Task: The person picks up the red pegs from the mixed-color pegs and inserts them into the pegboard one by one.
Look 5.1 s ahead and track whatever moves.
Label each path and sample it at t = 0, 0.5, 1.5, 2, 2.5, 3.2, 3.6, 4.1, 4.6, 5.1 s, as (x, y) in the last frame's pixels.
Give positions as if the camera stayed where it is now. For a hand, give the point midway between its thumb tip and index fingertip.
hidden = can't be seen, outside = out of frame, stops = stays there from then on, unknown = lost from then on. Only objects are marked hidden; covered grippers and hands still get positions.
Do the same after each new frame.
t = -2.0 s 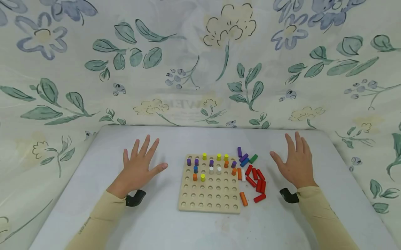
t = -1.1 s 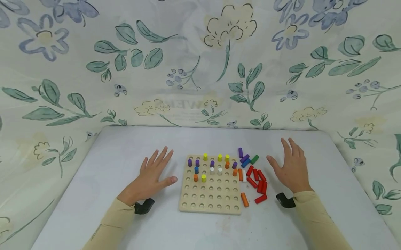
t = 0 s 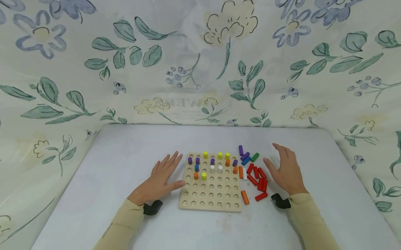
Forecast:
red wooden peg: (262, 173) (262, 173) (262, 173) (262, 173) (261, 171) (261, 170) (262, 167) (261, 165) stops
left hand: (174, 167) (177, 173) (179, 182) (178, 183) unknown
right hand: (258, 152) (253, 158) (250, 165) (249, 167) (248, 170) (248, 169) (248, 166) (248, 166) stops

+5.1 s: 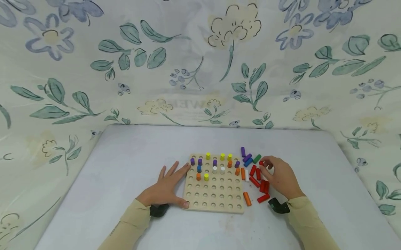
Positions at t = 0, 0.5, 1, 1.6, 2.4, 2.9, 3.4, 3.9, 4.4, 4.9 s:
red wooden peg: (263, 164) (261, 164) (258, 164) (255, 165) (247, 168) (242, 170) (236, 172) (230, 173) (226, 175) (221, 177)
right hand: (250, 164) (248, 164) (245, 165) (242, 166) (235, 169) (229, 171) (224, 173) (218, 175) (214, 176) (210, 178)

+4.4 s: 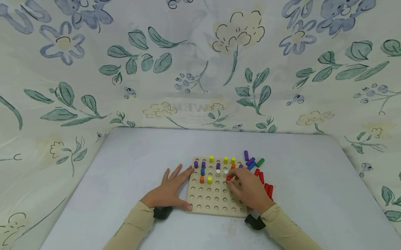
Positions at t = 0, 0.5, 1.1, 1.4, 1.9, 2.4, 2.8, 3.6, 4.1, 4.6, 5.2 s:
red wooden peg: (229, 178) (225, 179) (219, 181) (216, 182) (209, 182) (202, 183) (198, 184) (194, 185) stops
right hand: (217, 179) (213, 180) (207, 182) (204, 183) (197, 182) (190, 182) (186, 183) stops

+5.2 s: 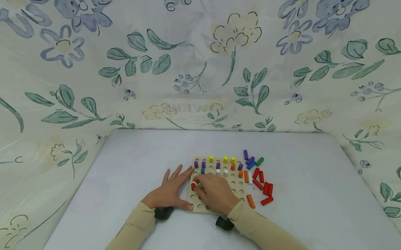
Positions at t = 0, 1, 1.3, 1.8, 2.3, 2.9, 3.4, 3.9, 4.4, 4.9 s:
right hand: (184, 183) (201, 177) (208, 175) (219, 173) (228, 172) (236, 169) (241, 167) (245, 167) (248, 168) (249, 168)

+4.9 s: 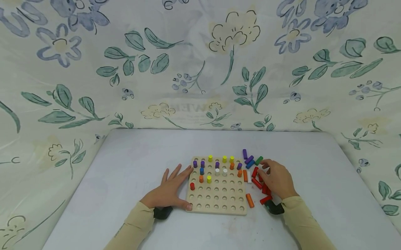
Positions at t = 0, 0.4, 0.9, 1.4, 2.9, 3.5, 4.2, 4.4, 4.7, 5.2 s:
red wooden peg: (260, 178) (260, 178) (260, 178) (261, 176) (262, 170) (259, 169) (254, 170) (252, 170) (247, 173) (240, 177)
right hand: (248, 167) (248, 169) (248, 171) (249, 172) (250, 168) (247, 169) (240, 171) (238, 172) (235, 174) (228, 175)

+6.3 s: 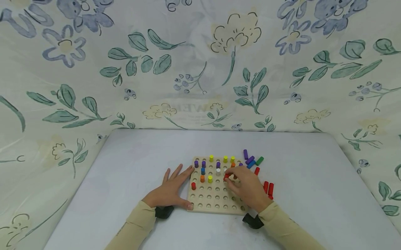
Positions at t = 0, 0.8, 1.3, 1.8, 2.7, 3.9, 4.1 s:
red wooden peg: (227, 176) (217, 180) (212, 182) (208, 183) (203, 185) stops
right hand: (215, 177) (204, 181) (200, 183) (195, 183) (192, 184) stops

